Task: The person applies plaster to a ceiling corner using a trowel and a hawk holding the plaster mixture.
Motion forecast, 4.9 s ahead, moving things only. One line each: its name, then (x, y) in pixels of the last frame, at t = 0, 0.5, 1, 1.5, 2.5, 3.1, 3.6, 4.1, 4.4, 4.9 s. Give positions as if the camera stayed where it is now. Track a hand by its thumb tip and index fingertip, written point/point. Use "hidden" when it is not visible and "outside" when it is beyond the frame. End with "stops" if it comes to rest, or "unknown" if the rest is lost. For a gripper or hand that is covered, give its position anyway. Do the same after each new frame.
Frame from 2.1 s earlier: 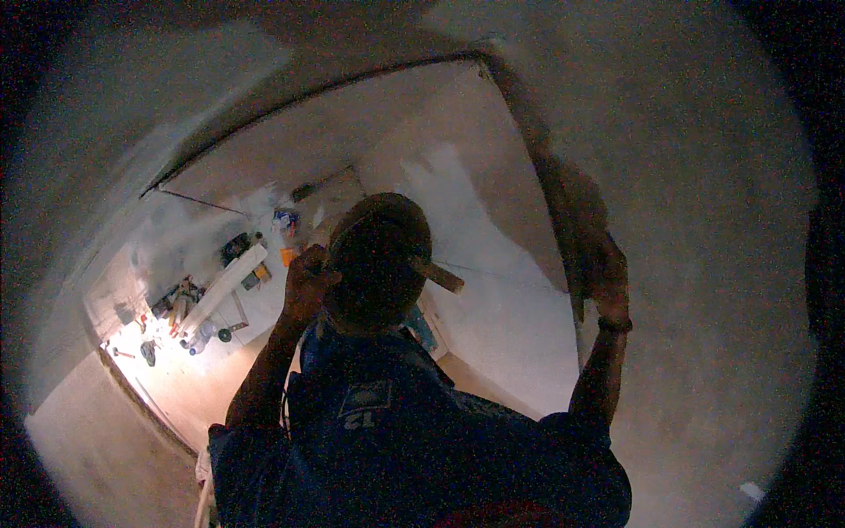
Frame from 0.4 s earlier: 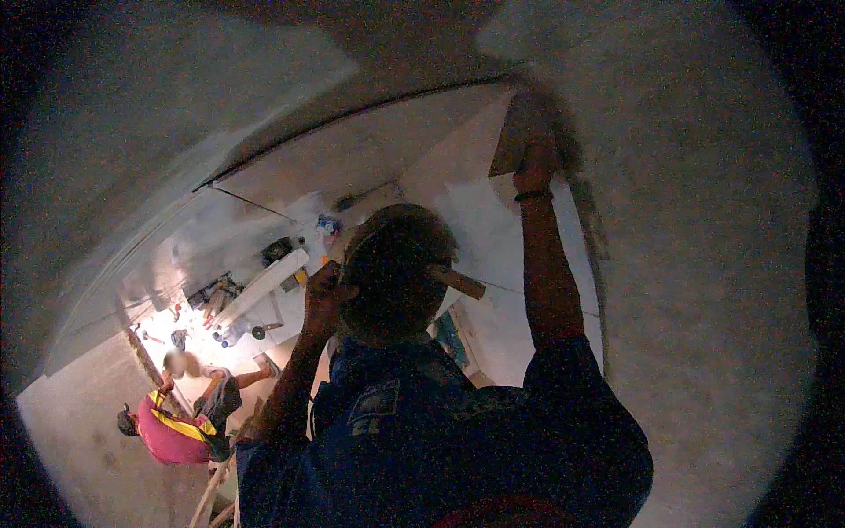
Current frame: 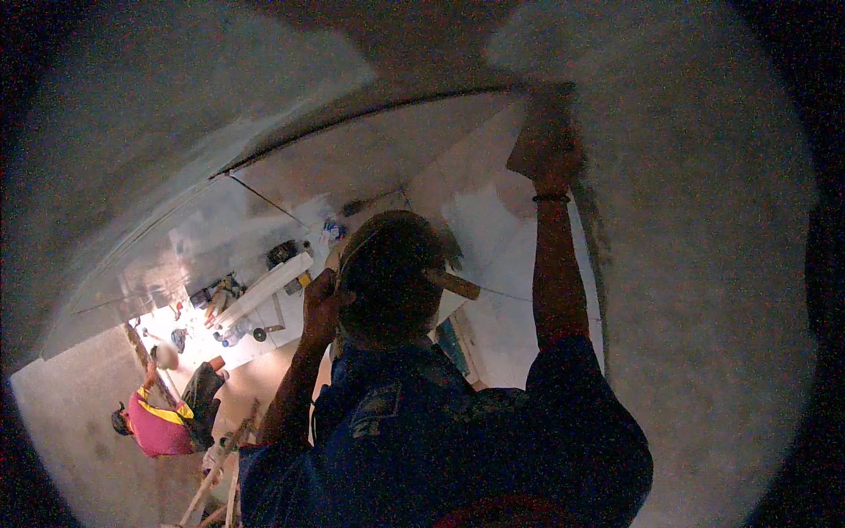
dark plaster bucket: (392, 279) (395, 278) (377, 277) (383, 243) (414, 256) (398, 225) (379, 249) (347, 271) (367, 284) (363, 287)
rectangular plastering trowel: (541, 135) (526, 127) (517, 183) (407, 264) (417, 277) (443, 253) (482, 226) (489, 156) (524, 131) (513, 115)
left hand: (348, 296)/(337, 291) (349, 300)/(338, 298) (334, 298)/(328, 289) (331, 273)/(321, 270) (358, 279)/(348, 271) (345, 249)/(333, 241) (316, 269)/(313, 258) (291, 287)/(286, 275) (309, 303)/(303, 292) (304, 310)/(301, 294)
right hand: (550, 127)/(544, 118) (537, 130)/(543, 120) (538, 178)/(534, 166) (410, 244)/(409, 228) (408, 261)/(400, 245) (444, 267)/(437, 250) (467, 257)/(466, 234) (498, 164)/(512, 145) (518, 137)/(537, 121) (509, 124)/(526, 109)

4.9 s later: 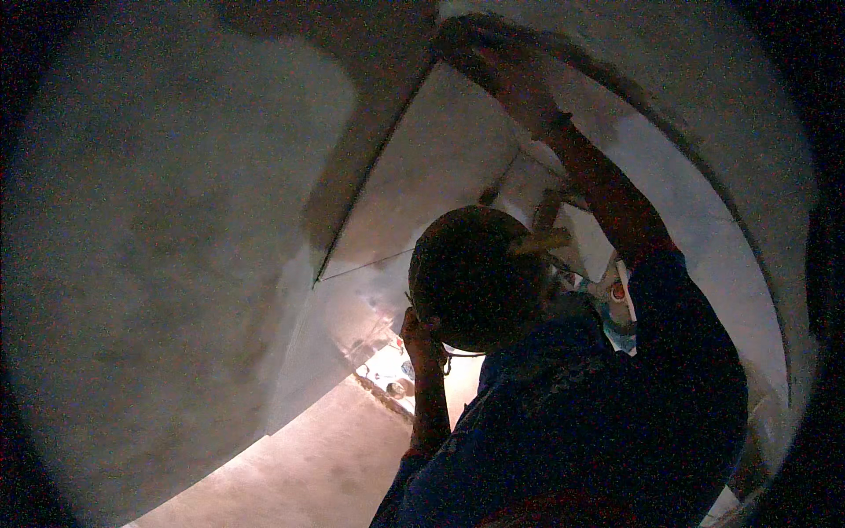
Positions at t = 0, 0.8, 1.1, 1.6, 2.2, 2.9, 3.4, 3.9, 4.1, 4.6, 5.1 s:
rectangular plastering trowel: (478, 55) (472, 59) (466, 62) (453, 75) (468, 61) (501, 75) (489, 108) (459, 62) (445, 52) (437, 136) (487, 90)
right hand: (485, 65)/(479, 42) (468, 69)/(456, 44) (462, 72)/(449, 50) (437, 89)/(422, 66) (439, 69)/(437, 49) (503, 71)/(499, 50) (510, 100)/(502, 77) (480, 73)/(474, 58) (464, 65)/(460, 51) (438, 111)/(437, 99) (487, 63)/(481, 49)

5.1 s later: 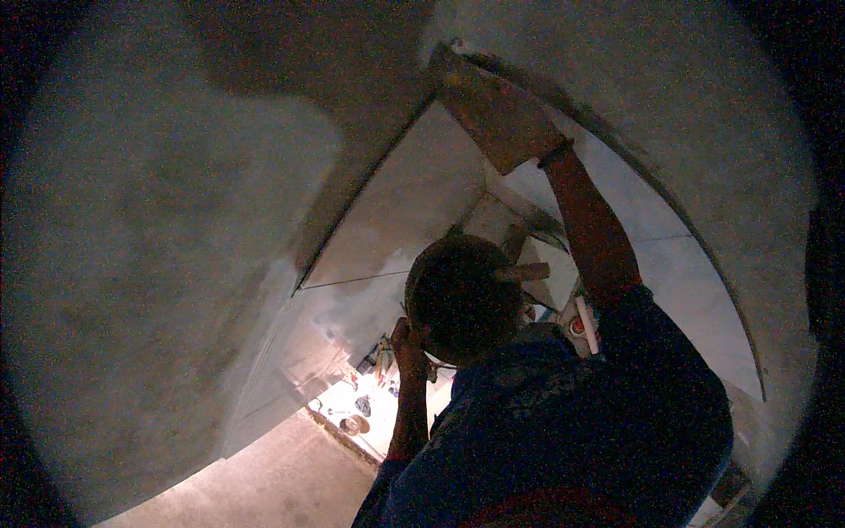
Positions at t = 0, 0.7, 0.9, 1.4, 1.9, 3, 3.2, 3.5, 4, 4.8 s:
dark plaster bucket: (465, 300) (460, 306) (456, 299) (453, 270) (465, 270) (460, 270) (448, 270) (444, 286) (439, 310) (443, 309)
rectangular plastering trowel: (492, 112) (480, 93) (508, 112) (482, 278) (493, 277) (496, 279) (505, 250) (516, 188) (468, 110) (426, 110)
left hand: (426, 329)/(420, 325) (421, 336)/(416, 331) (419, 329)/(415, 323) (420, 308)/(412, 304) (434, 303)/(423, 299) (420, 306)/(411, 299) (410, 306)/(402, 300) (399, 320)/(397, 316) (405, 345)/(397, 343) (406, 339)/(399, 336)
right hand: (498, 87)/(491, 76) (506, 69)/(505, 59) (519, 103)/(511, 92) (486, 262)/(478, 246) (479, 264)/(475, 251) (520, 281)/(508, 269) (526, 279)/(514, 265) (525, 226)/(510, 208) (486, 113)/(482, 98) (428, 112)/(438, 97)

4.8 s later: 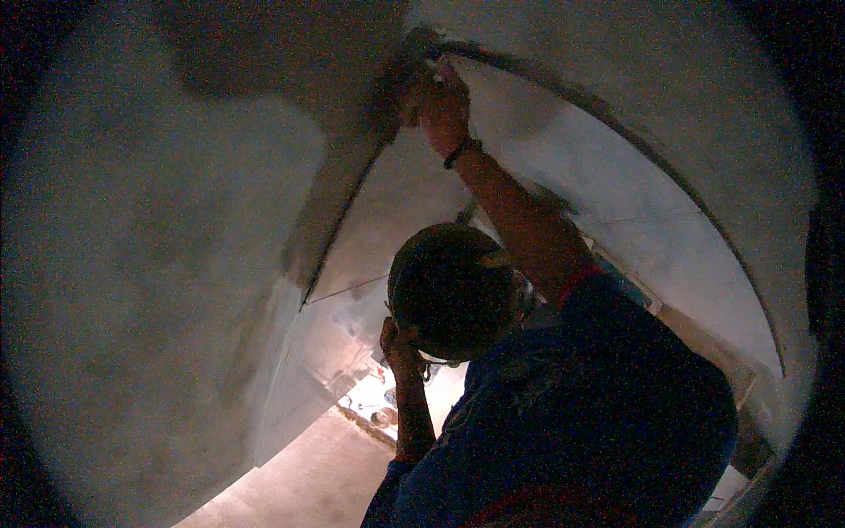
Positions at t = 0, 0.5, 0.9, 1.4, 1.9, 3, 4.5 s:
rectangular plastering trowel: (407, 92) (424, 96) (404, 90) (401, 96) (443, 108) (476, 106) (460, 97)
right hand: (409, 94)/(417, 77) (432, 94)/(439, 78) (409, 84)/(424, 68) (407, 95)/(413, 79) (453, 101)/(453, 87) (494, 121)/(487, 105) (453, 107)/(442, 87)

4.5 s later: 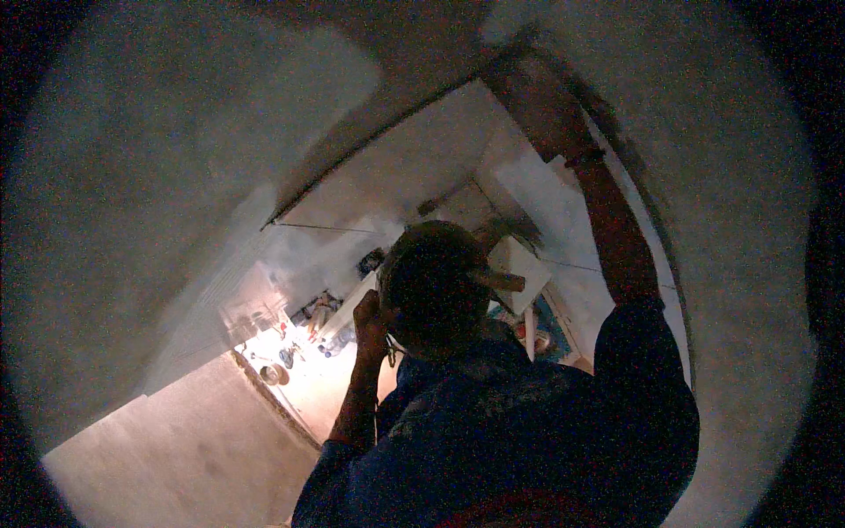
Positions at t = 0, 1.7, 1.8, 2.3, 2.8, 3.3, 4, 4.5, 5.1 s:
rectangular plastering trowel: (531, 103) (548, 94) (552, 95) (539, 111) (546, 84) (464, 138) (499, 131) (530, 82) (469, 75)
right hand: (519, 107)/(518, 84) (537, 87)/(532, 65) (535, 89)/(528, 67) (540, 119)/(536, 97) (536, 62)/(530, 42) (479, 134)/(470, 113) (508, 120)/(502, 100) (535, 85)/(542, 67) (487, 64)/(482, 64)

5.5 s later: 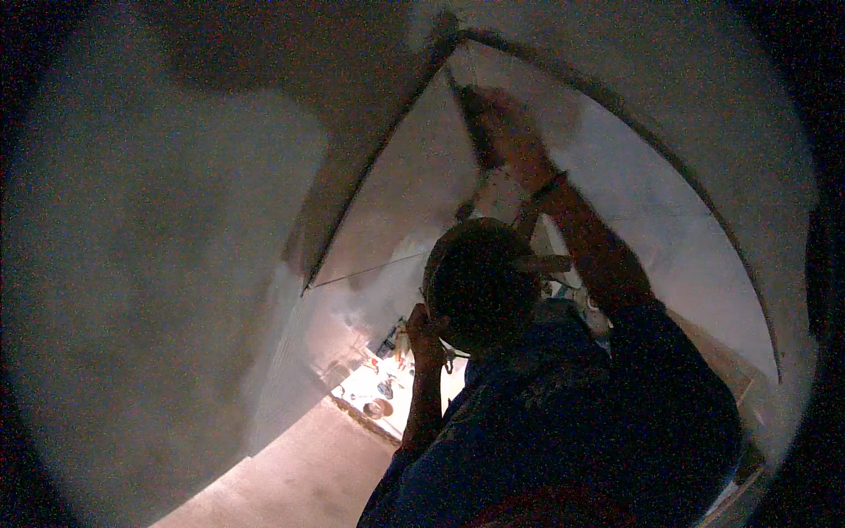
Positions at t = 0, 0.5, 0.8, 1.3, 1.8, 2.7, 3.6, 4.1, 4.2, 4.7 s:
dark plaster bucket: (482, 285) (475, 292) (478, 289) (483, 280) (481, 246) (505, 249) (469, 282) (488, 256) (487, 255) (465, 285)
rectangular plastering trowel: (475, 121) (483, 58) (485, 54) (456, 179) (526, 260) (528, 270) (583, 241) (584, 195) (576, 189) (499, 138)
left hand: (447, 319)/(438, 316) (444, 322)/(436, 323) (448, 319)/(439, 320) (453, 305)/(446, 297) (447, 282)/(436, 282) (475, 275)/(463, 266) (435, 308)/(423, 307) (454, 288)/(445, 281) (452, 288)/(444, 283) (436, 318)/(430, 307)
right hand: (474, 112)/(471, 95) (482, 63)/(475, 45) (477, 59)/(468, 40) (472, 172)/(455, 155) (518, 241)/(511, 228) (510, 242)/(502, 233) (599, 241)/(579, 232) (604, 206)/(583, 196) (603, 199)/(583, 188) (521, 138)/(511, 124)

